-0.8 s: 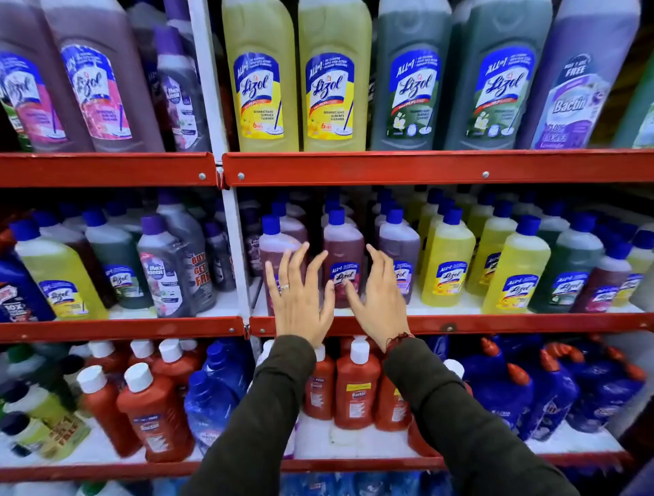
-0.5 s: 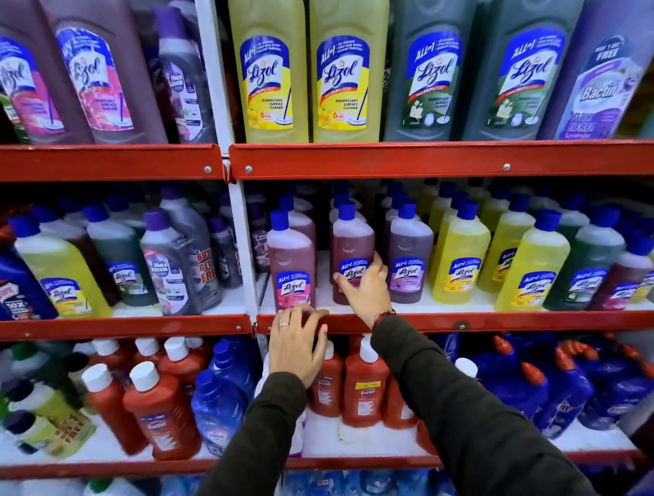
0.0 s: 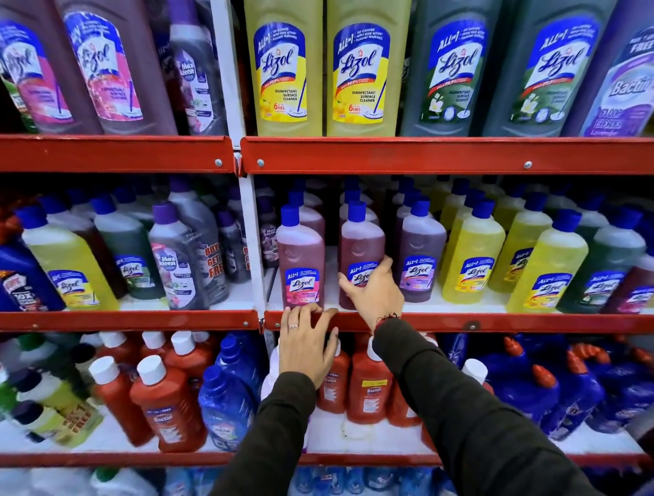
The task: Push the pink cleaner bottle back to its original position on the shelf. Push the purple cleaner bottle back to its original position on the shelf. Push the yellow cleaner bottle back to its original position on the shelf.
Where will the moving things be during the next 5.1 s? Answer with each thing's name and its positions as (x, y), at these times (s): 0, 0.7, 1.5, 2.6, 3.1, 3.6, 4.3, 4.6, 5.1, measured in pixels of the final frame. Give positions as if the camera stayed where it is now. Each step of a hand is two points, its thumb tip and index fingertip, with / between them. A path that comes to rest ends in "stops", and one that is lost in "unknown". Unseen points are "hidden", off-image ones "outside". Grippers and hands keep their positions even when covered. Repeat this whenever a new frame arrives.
yellow Lizol cleaner bottle: (473, 256) (473, 256) (473, 256) (480, 260) (481, 262) stops
left hand: (332, 332)/(328, 315) (335, 326)/(327, 314) (338, 333)/(325, 319) (344, 325)/(328, 320) (355, 311)/(329, 311) (493, 277)/(460, 266) (481, 281)/(462, 265) (433, 277)/(408, 256) (437, 277)/(411, 253)
right hand: (340, 273)/(380, 260) (398, 262)/(429, 252) (395, 279)/(431, 276) (449, 282)/(485, 280) (457, 281)/(490, 278) (509, 271)/(498, 264) (515, 279)/(508, 273) (467, 279)/(455, 261) (451, 288)/(444, 267)

